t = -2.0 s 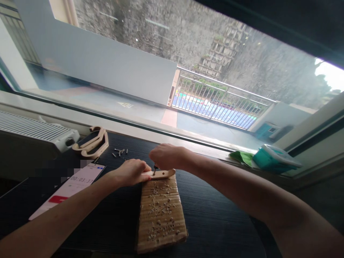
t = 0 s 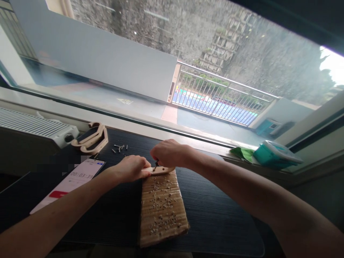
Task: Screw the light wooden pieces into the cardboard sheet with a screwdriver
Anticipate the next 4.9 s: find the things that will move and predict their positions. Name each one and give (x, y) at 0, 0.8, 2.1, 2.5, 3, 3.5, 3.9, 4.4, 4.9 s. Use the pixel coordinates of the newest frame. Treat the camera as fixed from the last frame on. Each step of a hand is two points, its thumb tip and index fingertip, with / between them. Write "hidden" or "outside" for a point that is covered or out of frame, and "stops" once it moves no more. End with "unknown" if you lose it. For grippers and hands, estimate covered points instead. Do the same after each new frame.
right hand: (159, 163)/(156, 163) (155, 162)/(155, 162) (155, 156)/(160, 157) (158, 158)/(156, 160) (159, 157)/(155, 160) (160, 157)/(156, 158) (157, 156)/(159, 155) (153, 157)/(160, 157) (155, 156)/(161, 157)

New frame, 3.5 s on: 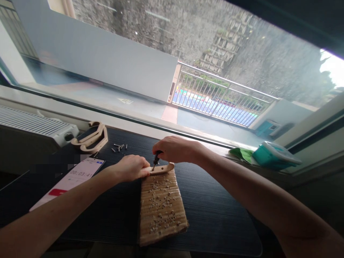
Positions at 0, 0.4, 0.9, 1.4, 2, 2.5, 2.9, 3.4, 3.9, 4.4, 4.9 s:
right hand: (160, 156)/(156, 157) (157, 155)/(159, 155) (153, 156)/(160, 156) (155, 155)/(160, 156) (153, 157)/(159, 158) (157, 158)/(158, 159) (160, 160)/(158, 162) (159, 158)/(156, 159) (156, 161)/(157, 157) (153, 161)/(157, 159) (152, 161)/(157, 160)

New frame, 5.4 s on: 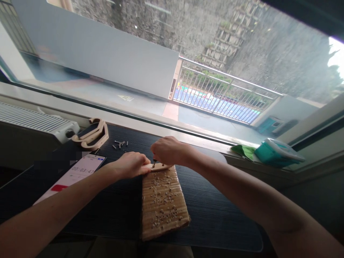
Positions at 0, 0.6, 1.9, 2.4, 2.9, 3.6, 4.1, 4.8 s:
small black-handled screwdriver: (155, 161) (159, 161) (174, 161) (177, 163) (183, 158) stops
left hand: (150, 168)/(141, 174) (151, 168)/(142, 174) (151, 173)/(148, 167) (150, 175)/(147, 166) (113, 146)/(115, 147) (119, 150)/(119, 152) (162, 158)/(166, 159) (165, 159)/(167, 160)
right hand: (157, 157)/(158, 158) (161, 160)/(162, 161) (169, 162)/(167, 158) (171, 164)/(170, 157) (184, 158)/(178, 158) stops

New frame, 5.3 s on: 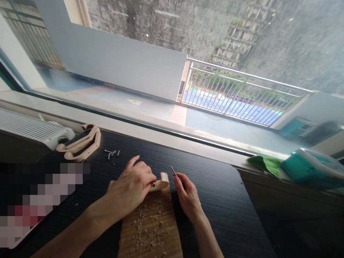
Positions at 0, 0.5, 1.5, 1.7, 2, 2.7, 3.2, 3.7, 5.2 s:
small black-handled screwdriver: (177, 176) (176, 177) (165, 186) (160, 184) (159, 185) (150, 184) (146, 184) (145, 186) (143, 212)
light wooden hook piece: (153, 185) (155, 187) (149, 187) (149, 187) (149, 187) (148, 187) (147, 187) (147, 188) (150, 210)
left hand: (150, 180)/(154, 187) (153, 182)/(157, 189) (156, 185)/(155, 192) (155, 185)/(154, 193) (155, 185)/(153, 193) (150, 184)/(149, 190) (149, 184)/(147, 190) (148, 185)/(148, 191) (153, 212)/(151, 215)
right hand: (175, 178)/(172, 178) (175, 179)/(172, 178) (172, 186)/(165, 190) (164, 183)/(160, 188) (164, 184)/(162, 191) (158, 183)/(156, 191) (153, 184)/(148, 187) (148, 186)/(152, 186) (150, 214)/(154, 212)

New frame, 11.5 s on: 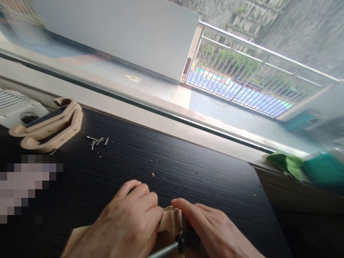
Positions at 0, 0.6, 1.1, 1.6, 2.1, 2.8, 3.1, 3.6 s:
small black-handled screwdriver: (180, 244) outside outside outside outside hidden outside outside
light wooden hook piece: (163, 224) (150, 237) (148, 243) (146, 248) (144, 253) (145, 251) (145, 252) (145, 256)
small metal screw: hidden (156, 231) (155, 240) (154, 243) outside outside outside outside
left hand: (155, 215)/(153, 233) (149, 232)/(152, 242) (154, 241)/(152, 249) (153, 244)/(149, 250) (153, 248)/outside (156, 247)/outside (152, 248)/outside (155, 251)/outside
right hand: (188, 244)/(175, 218) outside outside outside outside unknown

